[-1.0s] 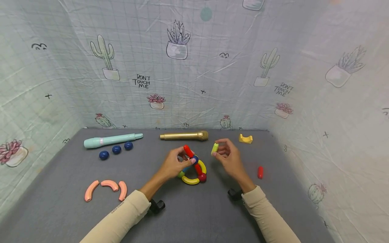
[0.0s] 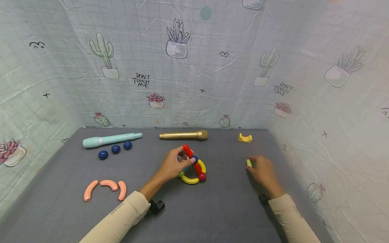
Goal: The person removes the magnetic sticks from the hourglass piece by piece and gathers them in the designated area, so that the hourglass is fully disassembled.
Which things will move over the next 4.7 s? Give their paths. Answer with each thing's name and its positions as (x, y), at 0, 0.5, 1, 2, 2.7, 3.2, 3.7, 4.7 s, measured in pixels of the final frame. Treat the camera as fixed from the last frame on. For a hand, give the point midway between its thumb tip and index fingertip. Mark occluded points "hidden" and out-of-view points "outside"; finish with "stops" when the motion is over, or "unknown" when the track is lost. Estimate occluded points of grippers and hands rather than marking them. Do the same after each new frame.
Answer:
red short stick: (188, 151) (192, 150) (192, 150) (196, 149) (204, 149) (232, 159) (240, 163) (241, 163)
right hand: (247, 164) (244, 158) (214, 149) (194, 145) (203, 145) (230, 155) (238, 159) (190, 161)

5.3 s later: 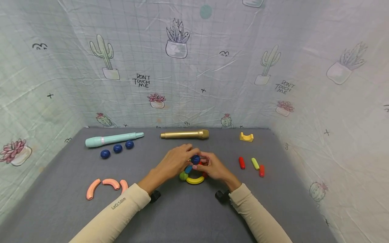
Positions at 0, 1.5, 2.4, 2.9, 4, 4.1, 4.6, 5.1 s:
dark blue ball: (195, 159) (141, 141) stops
red short stick: (201, 164) (201, 165) (201, 166) (201, 166) (221, 157) (226, 157) (238, 161) (240, 163)
left hand: (196, 161) (140, 141) (165, 156) (186, 174) (186, 177) (186, 177) (186, 174) (185, 173)
right hand: (190, 161) (190, 163) (196, 165) (199, 169) (219, 159) (224, 159) (238, 163) (205, 160)

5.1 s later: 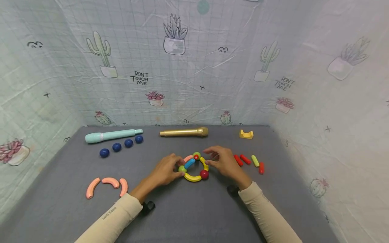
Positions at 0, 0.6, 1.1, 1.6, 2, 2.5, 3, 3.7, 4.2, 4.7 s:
red short stick: (196, 157) (196, 154) (210, 154) (230, 156) (233, 158) (236, 160) stops
light blue short stick: (190, 163) (190, 163) (190, 163) (190, 163) (190, 163) (190, 163) (188, 163) (230, 161) stops
right hand: (204, 158) (193, 157) (208, 152) (228, 156) (231, 157) (194, 161) (188, 161) (225, 157) (225, 156) (190, 178)

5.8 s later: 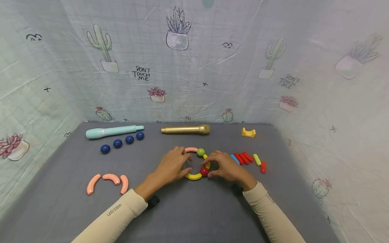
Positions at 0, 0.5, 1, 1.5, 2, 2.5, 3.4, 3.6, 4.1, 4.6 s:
yellow curved stick: (193, 177) (193, 177) (167, 176) (113, 189) (104, 193) (100, 196) stops
yellow curved stick: (207, 161) (207, 163) (206, 164) (206, 165) (199, 172) (194, 174) (186, 177) (185, 177) (182, 178) (182, 178)
red ball: (204, 172) (202, 172) (197, 172) (197, 173) (187, 173) (182, 173) (164, 163) (150, 152) (137, 143) (136, 143)
green ball: hidden (182, 152) (186, 147) (186, 148) (191, 147) (192, 148) (196, 151) stops
green ball: (201, 153) (202, 153) (204, 153) (204, 154) (205, 160) (202, 164) (196, 170) (196, 171) (194, 173) (194, 173)
pink curved stick: (191, 149) (192, 148) (196, 147) (197, 148) (200, 150) (199, 152) (200, 156) (200, 156) hidden hidden
left hand: (189, 166) (193, 178) (170, 175) (120, 188) (111, 191) (165, 176) (166, 165) (153, 154) (138, 146) (154, 149)
right hand: (202, 172) (201, 172) (199, 167) (203, 165) (200, 167) (198, 170) (193, 174) stops

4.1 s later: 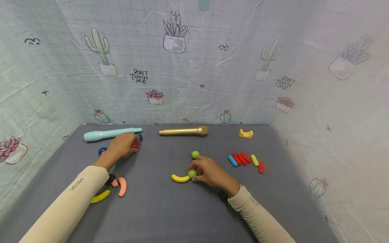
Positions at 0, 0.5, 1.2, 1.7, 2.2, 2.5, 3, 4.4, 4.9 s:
yellow curved stick: (180, 179) (180, 179) (179, 180) (159, 178) (133, 177) (130, 176) stops
green ball: (195, 155) (195, 155) (197, 157) (198, 160) (198, 162) (199, 163) (197, 168) (195, 172) (192, 171)
green ball: (192, 174) (192, 174) (187, 175) (187, 175) (187, 175) (183, 177) (177, 179) (151, 140) (147, 140)
pink curved stick: hidden hidden hidden (198, 168) (197, 170) (195, 174) (189, 179) (183, 178) (182, 178)
left hand: (136, 148) (152, 151) (179, 182) (163, 179) (138, 177) (141, 173) (179, 183) (153, 141) (177, 172)
right hand: (189, 177) (192, 176) (187, 176) (191, 168) (194, 169) (194, 171) (191, 175) stops

